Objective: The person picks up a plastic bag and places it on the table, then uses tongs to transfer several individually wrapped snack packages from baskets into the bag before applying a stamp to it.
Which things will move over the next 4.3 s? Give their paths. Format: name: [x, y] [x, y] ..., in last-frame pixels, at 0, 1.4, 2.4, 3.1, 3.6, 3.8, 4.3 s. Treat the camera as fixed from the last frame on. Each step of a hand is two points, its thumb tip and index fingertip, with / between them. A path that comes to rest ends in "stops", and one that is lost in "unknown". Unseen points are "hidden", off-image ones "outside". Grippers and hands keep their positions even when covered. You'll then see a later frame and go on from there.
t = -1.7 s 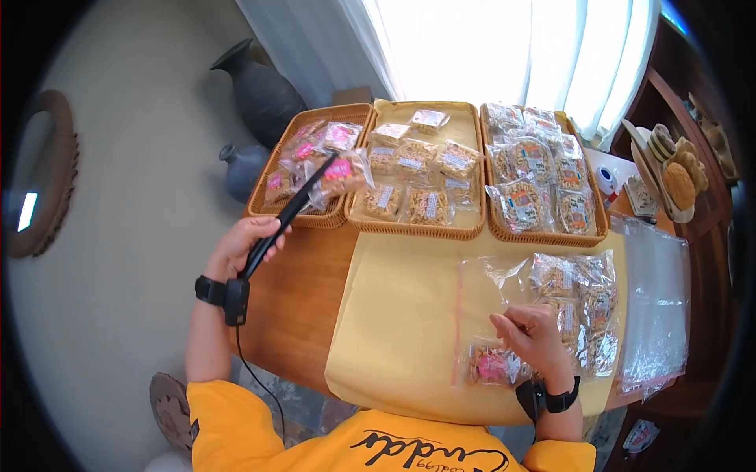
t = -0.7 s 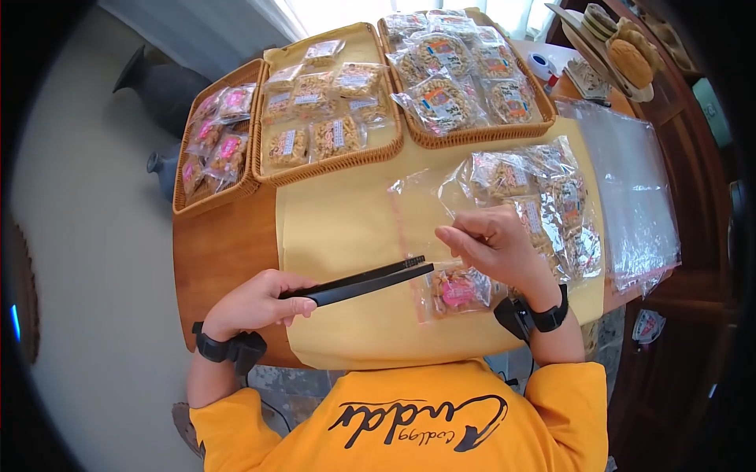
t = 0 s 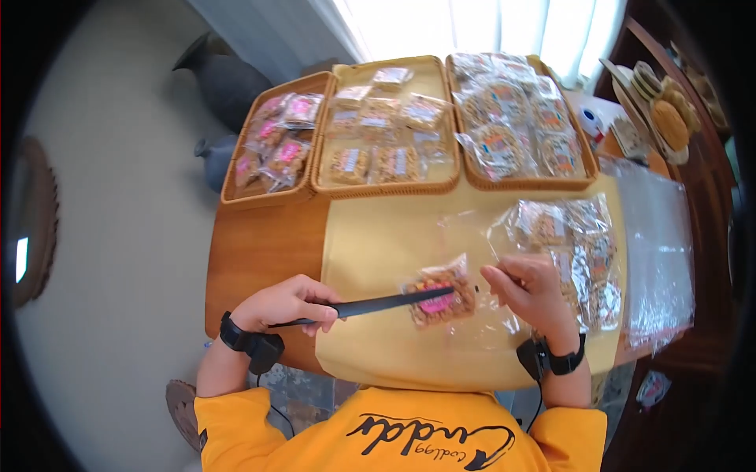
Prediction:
black tongs: [364, 307] [418, 272] [357, 275] [323, 180] [421, 291] [448, 288] [424, 293]
large clear plastic bag: [529, 269] [552, 273] [548, 271] [545, 269] [559, 268] [562, 267] [552, 266]
white-label square snack packet: [541, 223] [541, 223] [418, 248] [384, 100] stops
left hand: [336, 316]/[341, 318] [405, 283]/[411, 278] [327, 290]/[333, 298] [308, 191]/[319, 200] [404, 299]/[407, 298] [447, 294]/[446, 297] [404, 302]/[406, 309]
right hand: [485, 273]/[502, 289] [477, 283]/[501, 296] stops

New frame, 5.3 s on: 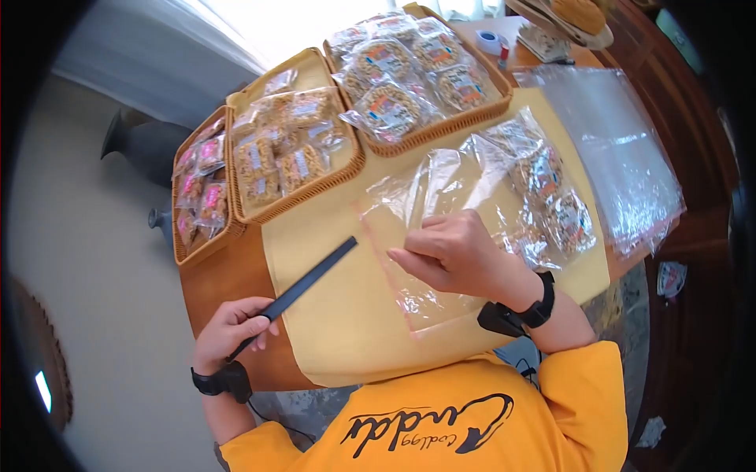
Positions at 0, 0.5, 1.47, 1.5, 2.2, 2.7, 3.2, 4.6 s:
black tongs: [295, 291] [406, 298] [250, 272] [245, 259] [281, 273] [468, 216] [480, 219] [372, 119]
large clear plastic bag: [475, 215] [501, 210] [461, 217] [461, 216] [484, 210] [503, 208] [509, 207] [494, 215]
white-label square snack packet: [520, 245] [520, 245] [288, 201] [281, 185] [276, 145] stops
round snack packet with colorful label: [540, 176] [540, 176] [540, 176] [540, 176] [540, 176] [540, 176] [542, 174] [385, 60]
left hand: [266, 319]/[280, 308] [404, 307]/[402, 309] [233, 295]/[246, 294] [231, 282]/[244, 282] [247, 297]/[256, 286] [406, 264]/[413, 259] [424, 250]/[427, 237] [348, 147]/[349, 145]
right hand: [398, 252]/[438, 259] [398, 260]/[420, 262] [396, 256]/[431, 262] stops

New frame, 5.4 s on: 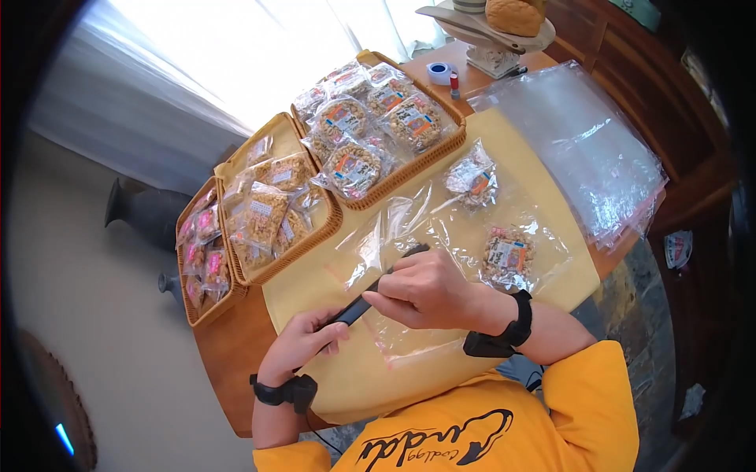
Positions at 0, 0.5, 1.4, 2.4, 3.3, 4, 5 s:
black tongs: [360, 304] [422, 235] [273, 290] [307, 318] [385, 318] [270, 286] [203, 221]
large clear plastic bag: [449, 250] [460, 243] [446, 246] [454, 248] [467, 239] [448, 244] [435, 252]
round snack packet with colorful label: [474, 181] [479, 184] [303, 212] [366, 98] stops
round snack packet with colorful label: [507, 257] [507, 257] [507, 257] [507, 257] [486, 259] [310, 209] [381, 202]
left hand: [344, 326]/[352, 321] [405, 258]/[405, 253] [261, 320]/[275, 316] [284, 346]/[293, 336] [379, 328]/[381, 331] [257, 314]/[267, 313] [203, 233]/[204, 222]
right hand: [371, 295]/[407, 299] [370, 306]/[404, 305] [373, 283]/[412, 291] [375, 277]/[415, 286] [374, 287]/[407, 293] [376, 277]/[405, 284] [372, 281]/[402, 286]

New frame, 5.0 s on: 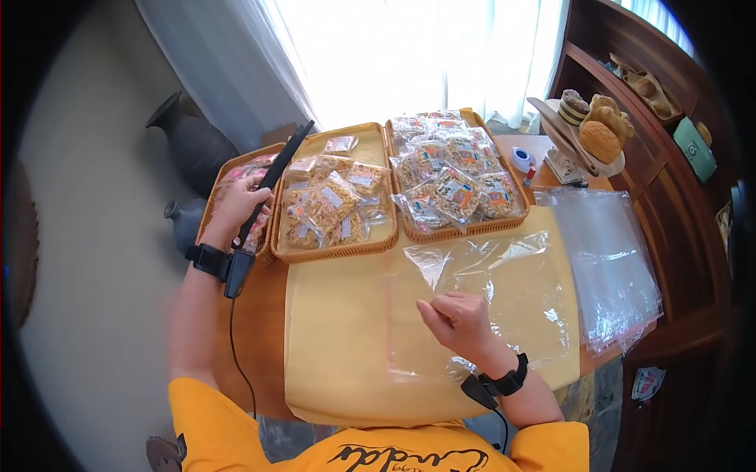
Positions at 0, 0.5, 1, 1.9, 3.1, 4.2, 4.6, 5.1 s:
black tongs: [272, 179] [365, 271] [361, 293] [361, 215] [377, 246] [319, 235] [272, 195] [281, 192]
round snack packet with colorful label: [455, 194] [455, 194] [455, 194] [428, 152] [423, 168] stops
left hand: [267, 190]/[270, 180] [333, 294]/[344, 275] [338, 317]/[344, 299] [352, 226]/[358, 232] [356, 268]/[354, 264] [297, 262]/[304, 252] [265, 219]/[262, 206] [276, 220]/[272, 211]
right hand: [421, 305]/[443, 319] [423, 302]/[444, 316] [415, 314]/[437, 325] stops

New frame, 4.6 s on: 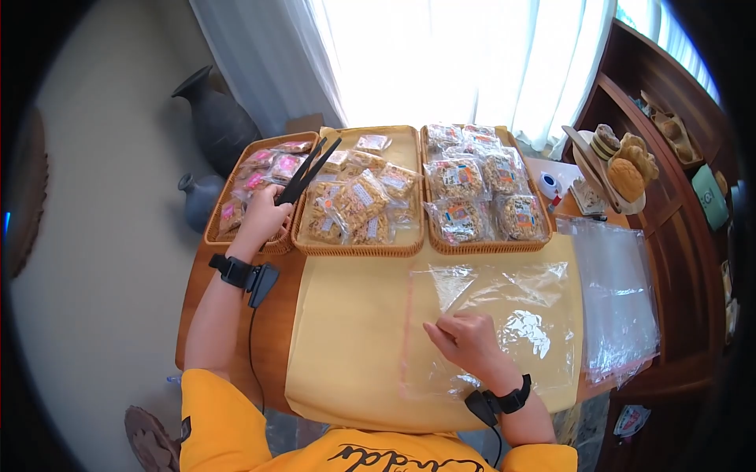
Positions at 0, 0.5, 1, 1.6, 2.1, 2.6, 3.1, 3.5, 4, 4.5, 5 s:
large clear plastic bag: [491, 328] [492, 327] [478, 334] [485, 338] [468, 350] [460, 351] [455, 349] [449, 353] [451, 354] [507, 367] [624, 315]
left hand: [291, 206]/[289, 193] [303, 209]/[300, 199] [393, 305]/[402, 286] [430, 385]/[444, 320] [432, 368]/[458, 305] unknown
right hand: [430, 327]/[451, 337] [430, 326]/[451, 336] [471, 340]/[471, 304] [505, 364]/[530, 319] [504, 326]/[523, 281] [497, 306]/[517, 265] [506, 378]/[533, 340] [493, 392]/[525, 356] [528, 411]/[523, 405] [568, 385]/[562, 385] [666, 322]/[663, 325]

